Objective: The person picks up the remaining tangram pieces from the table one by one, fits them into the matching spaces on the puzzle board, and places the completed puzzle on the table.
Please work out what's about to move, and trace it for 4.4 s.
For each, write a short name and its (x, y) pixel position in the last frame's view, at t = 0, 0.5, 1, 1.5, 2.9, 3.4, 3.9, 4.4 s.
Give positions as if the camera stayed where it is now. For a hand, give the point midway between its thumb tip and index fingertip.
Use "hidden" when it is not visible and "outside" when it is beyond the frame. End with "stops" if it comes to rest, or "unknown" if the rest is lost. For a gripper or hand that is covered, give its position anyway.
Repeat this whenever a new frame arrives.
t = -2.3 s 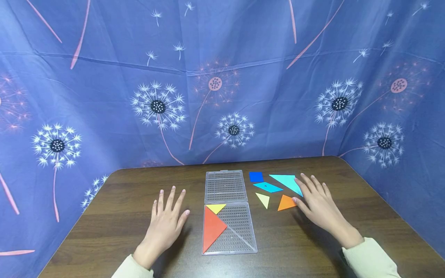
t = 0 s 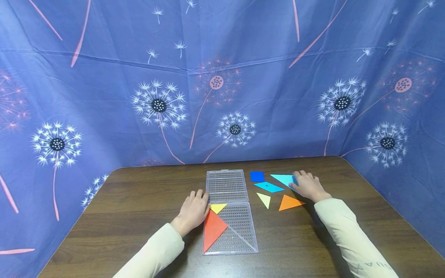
left hand: (212, 200) (212, 203) (211, 202) (213, 206) (214, 206) (215, 207) (215, 209) (215, 211)

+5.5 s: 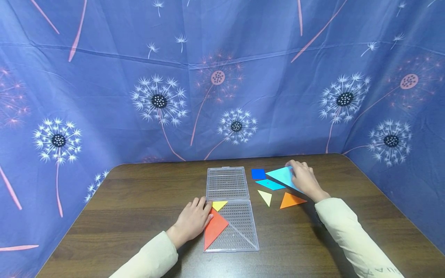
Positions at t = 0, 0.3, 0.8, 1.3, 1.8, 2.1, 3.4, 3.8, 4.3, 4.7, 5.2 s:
large light-blue triangle tangram piece: (286, 177) (282, 178) (274, 181) (264, 188) (256, 195) (250, 201) (233, 227) (231, 232) (230, 236) stops
right hand: (295, 169) (291, 170) (282, 173) (271, 180) (261, 187) (256, 193) (236, 217) (233, 221) (231, 224) stops

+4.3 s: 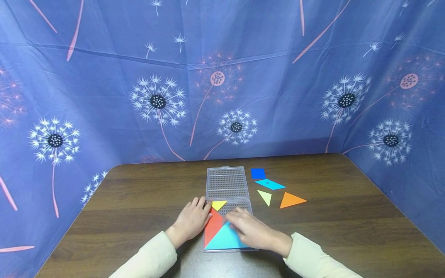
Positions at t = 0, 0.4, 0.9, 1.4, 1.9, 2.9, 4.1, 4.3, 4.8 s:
right hand: (230, 227) (230, 227) (231, 228) (231, 228) (231, 232) (232, 236) (236, 231) (238, 226) (246, 214)

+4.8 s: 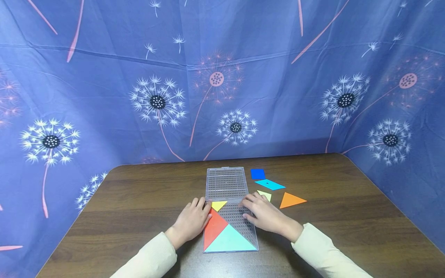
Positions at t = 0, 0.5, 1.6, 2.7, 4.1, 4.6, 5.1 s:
right hand: (245, 214) (256, 200) (276, 185) stops

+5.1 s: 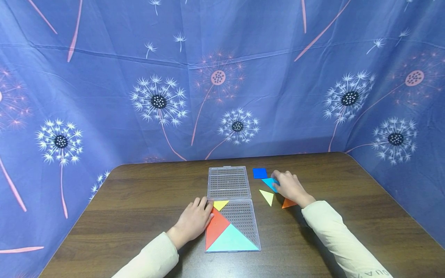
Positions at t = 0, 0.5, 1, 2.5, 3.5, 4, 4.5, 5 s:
cyan parallelogram tangram piece: (273, 185) (273, 183) (272, 185) (258, 190) (250, 198) (248, 206) (245, 212) (245, 218)
right hand: (277, 183) (278, 181) (278, 182) (262, 188) (254, 197) (251, 200) (248, 207) (248, 213)

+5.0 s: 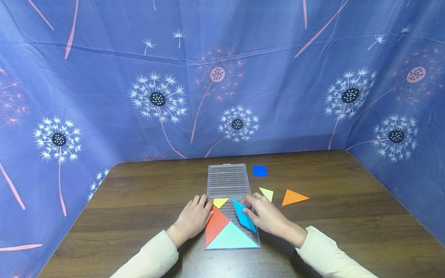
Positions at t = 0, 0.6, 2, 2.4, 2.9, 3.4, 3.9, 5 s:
cyan parallelogram tangram piece: (244, 215) (245, 222) (249, 225) stops
right hand: (247, 211) (248, 216) (253, 220) (254, 222) (255, 223) (251, 222) (251, 226) (256, 206)

